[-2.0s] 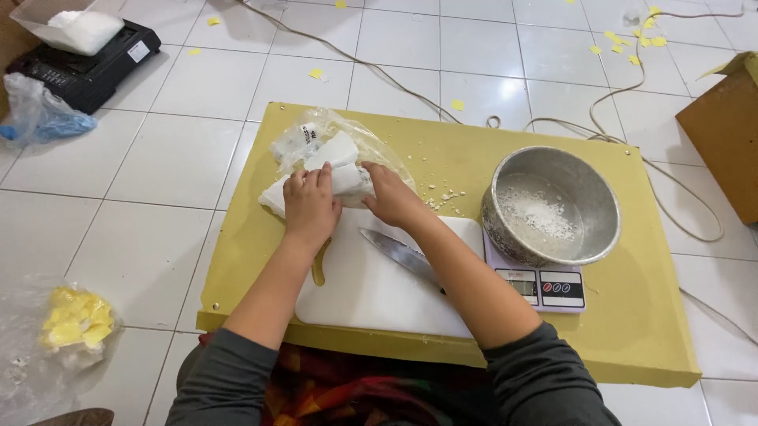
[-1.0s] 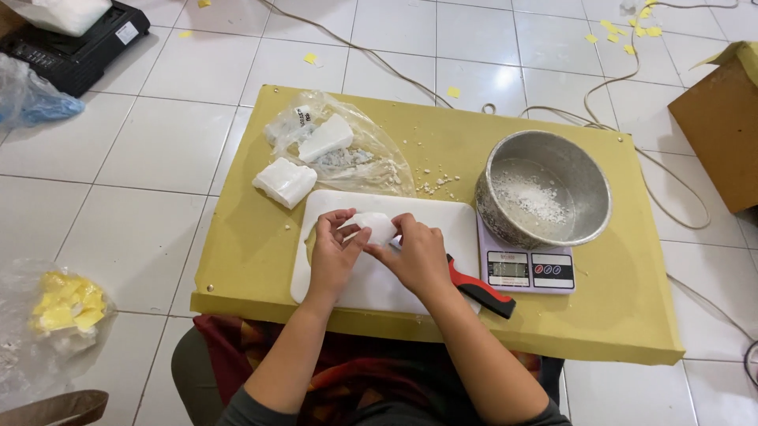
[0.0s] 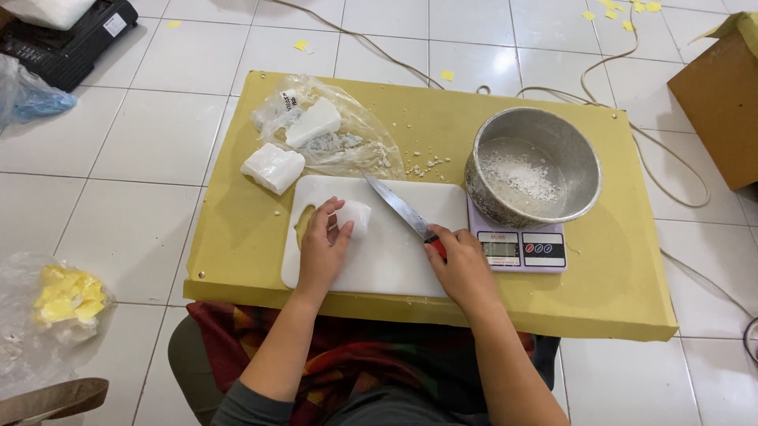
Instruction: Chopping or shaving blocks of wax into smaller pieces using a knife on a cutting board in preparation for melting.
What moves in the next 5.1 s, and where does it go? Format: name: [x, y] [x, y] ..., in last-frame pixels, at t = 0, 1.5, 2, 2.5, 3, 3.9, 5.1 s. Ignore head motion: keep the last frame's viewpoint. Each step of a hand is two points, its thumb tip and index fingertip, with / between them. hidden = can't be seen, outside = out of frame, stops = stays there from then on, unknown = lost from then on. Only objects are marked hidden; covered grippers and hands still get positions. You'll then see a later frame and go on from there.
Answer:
kitchen knife with red and black handle: [420, 228] [398, 231] [394, 227] [390, 224] stops
small white wax block: [353, 219] [369, 225] stops
left hand: [352, 222]/[342, 204] [379, 237]/[364, 217] [380, 237]/[365, 217] [380, 238]/[364, 219] [379, 237]/[364, 215] [372, 210]/[378, 188] [373, 207]/[375, 191]
right hand: [428, 246]/[432, 229] [410, 244]/[425, 260] [403, 238]/[419, 251] [400, 238]/[414, 248] [398, 238]/[413, 247] stops

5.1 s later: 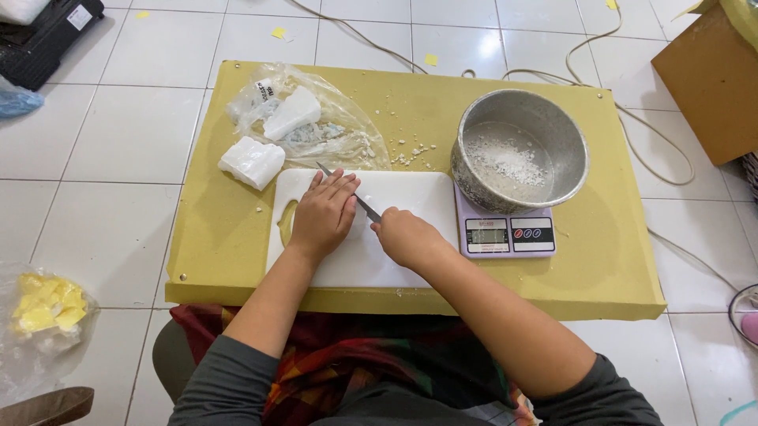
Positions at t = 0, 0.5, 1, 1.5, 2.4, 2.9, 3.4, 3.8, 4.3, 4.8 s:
kitchen knife with red and black handle: [371, 213] [370, 218] [368, 221] [389, 226] [382, 227] [378, 220] [376, 215] [381, 220] [376, 229] [373, 225]
small white wax block: [358, 218] [356, 219] [354, 217] [345, 220] [353, 216] [353, 214] [341, 215] [335, 214] [346, 216] [349, 219]
left hand: [357, 199]/[359, 182] [356, 200]/[358, 185] [349, 203]/[353, 179] [356, 221]/[345, 196] [349, 217]/[346, 179] [346, 216]/[351, 176] [323, 204]/[325, 167] [342, 209]/[333, 196] [362, 224]/[346, 178] [344, 211]/[345, 181]
right hand: [379, 225]/[396, 234] [376, 230]/[392, 239] [374, 234]/[388, 240] [400, 247]/[409, 246] [393, 250]/[399, 253] [390, 240]/[401, 247] [386, 233]/[398, 240] [392, 239]/[403, 245] [394, 253]/[401, 248] [401, 253]/[397, 241]

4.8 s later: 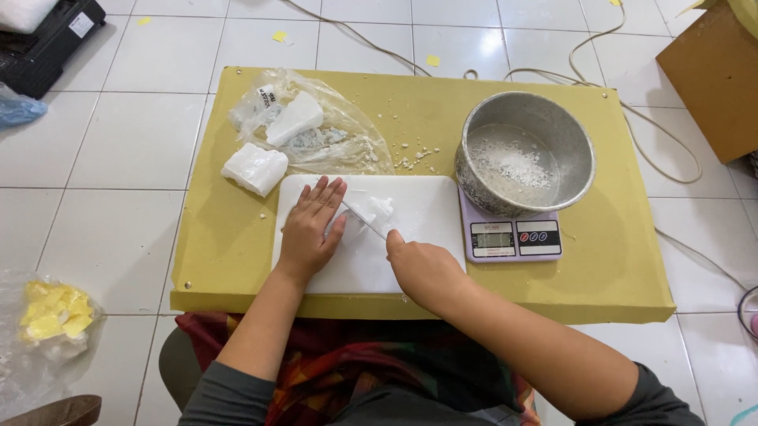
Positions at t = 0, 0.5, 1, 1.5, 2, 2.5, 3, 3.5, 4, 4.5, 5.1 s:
kitchen knife with red and black handle: [377, 231] [376, 226] [374, 218] [375, 219] [377, 218] [391, 226] [384, 234] [377, 227] [376, 227] [380, 225] [407, 232]
left hand: [347, 217]/[347, 186] [341, 209]/[345, 184] [340, 206]/[341, 185] [340, 208]/[340, 186] [345, 214]/[343, 185] [361, 238]/[345, 220] [365, 238]/[350, 195] [364, 237]/[347, 198] stops
right hand: [405, 259]/[400, 246] [405, 251]/[398, 239] [400, 242]/[397, 238] [403, 240]/[402, 241] [398, 240]/[400, 240] [407, 245]/[415, 244] [408, 249]/[411, 252] [413, 250]/[408, 252] [408, 245]/[404, 246] [410, 240]/[406, 240] [419, 241]/[411, 216]

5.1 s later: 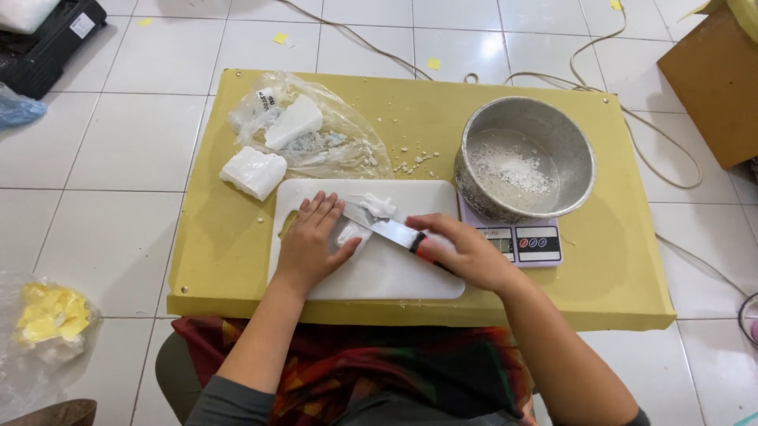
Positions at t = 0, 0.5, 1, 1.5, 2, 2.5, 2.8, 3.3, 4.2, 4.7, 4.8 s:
left hand: [362, 239]/[343, 203] [362, 237]/[344, 205] [362, 237]/[344, 205] [361, 236]/[346, 205] [362, 236]/[346, 205] [361, 236]/[345, 206] [360, 238]/[345, 207] [352, 236]/[339, 190] [338, 223]/[341, 207] stops
right hand: [417, 246]/[410, 220] [493, 206]/[382, 215] [442, 262]/[373, 225] [435, 224]/[394, 186] [408, 249]/[371, 203] [401, 266]/[383, 214] [453, 267]/[437, 236] [441, 254]/[434, 240] [423, 247]/[441, 249] [415, 253]/[436, 256] [414, 254]/[434, 257]

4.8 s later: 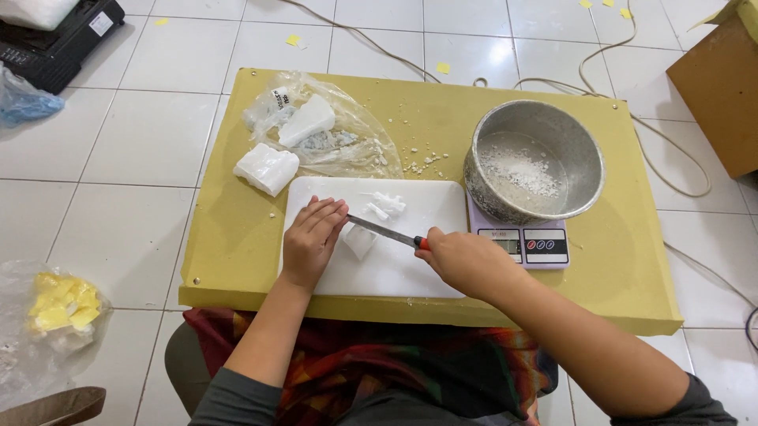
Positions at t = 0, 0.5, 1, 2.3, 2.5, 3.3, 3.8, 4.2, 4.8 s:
left hand: [348, 220]/[350, 209] [344, 218]/[344, 212] [343, 217]/[341, 214] [338, 218]/[337, 216] [338, 219]/[337, 216] [337, 220]/[335, 216] [337, 220]/[335, 216] [339, 220]/[337, 215] [364, 255]/[361, 235]
right hand: [423, 252]/[442, 256] [415, 249]/[434, 249] [411, 246]/[431, 243] [405, 243]/[424, 239] [406, 245]/[424, 239] [405, 247]/[424, 244] [405, 248]/[423, 245] [404, 249]/[422, 246] [416, 236]/[428, 244]

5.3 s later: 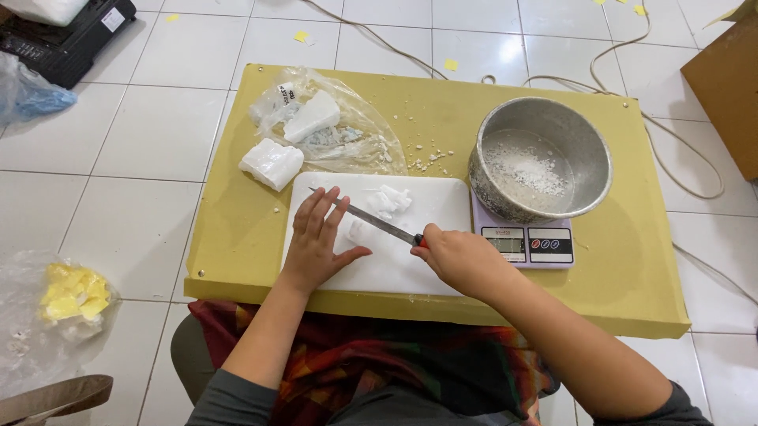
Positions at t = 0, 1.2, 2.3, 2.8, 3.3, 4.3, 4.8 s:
kitchen knife with red and black handle: [403, 235] [402, 233] [393, 228] stops
left hand: [373, 250]/[351, 200] [342, 219]/[348, 197] [338, 215]/[338, 196] [337, 214]/[337, 199] [335, 215]/[335, 198] [333, 214]/[334, 197] [366, 255]/[355, 211]
right hand: [419, 249]/[437, 252] [422, 252]/[442, 251] [409, 245]/[426, 240] [408, 240]/[424, 232] [407, 238]/[423, 230] [406, 243]/[422, 238] [400, 239]/[419, 238]

